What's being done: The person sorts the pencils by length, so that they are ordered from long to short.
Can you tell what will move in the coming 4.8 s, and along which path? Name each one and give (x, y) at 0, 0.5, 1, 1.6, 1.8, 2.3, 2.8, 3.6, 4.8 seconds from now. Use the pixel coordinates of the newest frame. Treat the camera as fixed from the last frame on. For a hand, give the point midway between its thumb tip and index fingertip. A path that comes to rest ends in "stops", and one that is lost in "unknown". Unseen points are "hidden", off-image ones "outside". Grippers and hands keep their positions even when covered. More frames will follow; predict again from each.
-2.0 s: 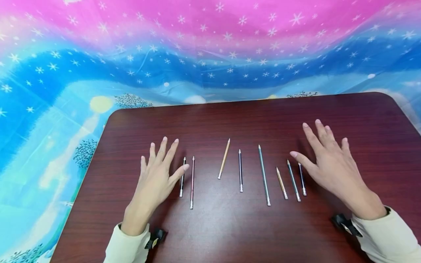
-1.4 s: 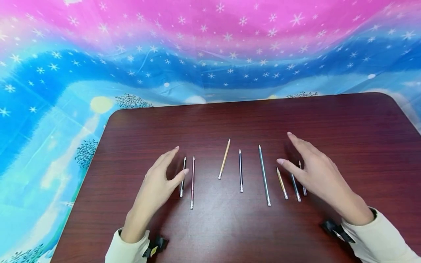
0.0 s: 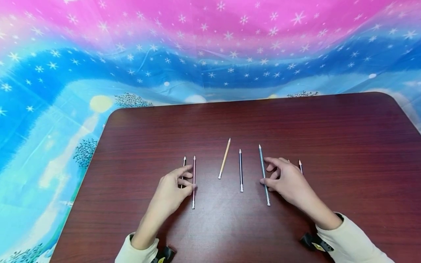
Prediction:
long teal pencil: (264, 175) (262, 174) (263, 174) (263, 174) (264, 175) (261, 174) (257, 171) (240, 151) (199, 124)
red pencil: (194, 183) (194, 182) (195, 182) (194, 181) (194, 181) (195, 177) (195, 173) (193, 164) (187, 159)
left hand: (196, 177) (197, 177) (197, 178) (196, 179) (195, 179) (196, 176) (197, 172) (195, 161) (189, 157)
right hand: (265, 171) (262, 173) (266, 173) (266, 174) (266, 174) (263, 175) (259, 173) (242, 149) (201, 121)

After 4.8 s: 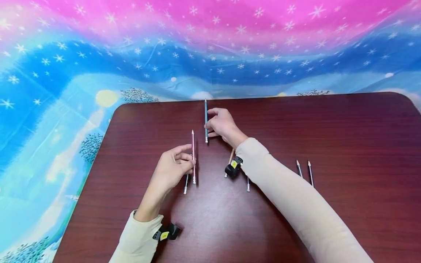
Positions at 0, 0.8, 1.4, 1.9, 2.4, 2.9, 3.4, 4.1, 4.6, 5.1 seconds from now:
red pencil: (193, 157) (192, 156) (190, 155) (190, 155) (190, 155) (190, 155) (188, 154) (195, 133) (204, 124) (211, 121)
left hand: (195, 154) (193, 153) (192, 153) (192, 153) (192, 153) (192, 153) (190, 152) (197, 130) (207, 121) (212, 118)
right hand: (208, 118) (203, 118) (203, 118) (202, 118) (202, 118) (203, 119) (203, 118) (224, 118) (254, 128) (277, 137)

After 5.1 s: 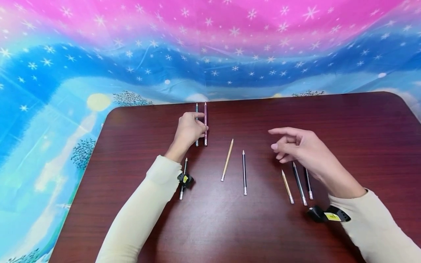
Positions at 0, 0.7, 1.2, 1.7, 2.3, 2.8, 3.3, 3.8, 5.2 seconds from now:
left hand: (207, 121) (208, 122) (206, 124) (204, 122) (204, 122) (204, 122) (205, 123) (204, 123) (199, 143)
right hand: (273, 139) (281, 141) (283, 143) (284, 144) (283, 145) (283, 146) (282, 147) stops

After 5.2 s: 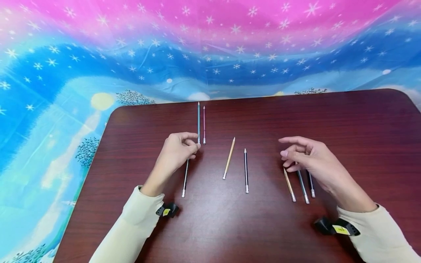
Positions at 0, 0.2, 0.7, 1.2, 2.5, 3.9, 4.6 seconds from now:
long yellow pencil: (230, 158) (230, 158) (230, 158) (230, 158) (229, 158) (224, 153) (215, 133)
left hand: (201, 141) (206, 146) (224, 158) (231, 157) (231, 158) (227, 153) (218, 133)
right hand: (283, 147) (281, 149) (265, 159) (252, 164) (250, 168) (247, 164) (246, 161)

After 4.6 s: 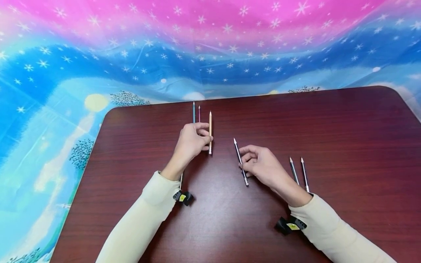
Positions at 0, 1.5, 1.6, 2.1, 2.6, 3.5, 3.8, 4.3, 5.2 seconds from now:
dark blue pencil: (241, 162) (241, 161) (241, 162) (241, 162) (240, 162) (240, 161) (240, 161) (237, 150) (216, 129)
left hand: (213, 132) (211, 124) (211, 124) (211, 128) (210, 129) (209, 126) stops
right hand: (241, 159) (241, 158) (241, 158) (241, 159) (241, 159) (241, 159) (241, 158) (238, 148) (217, 126)

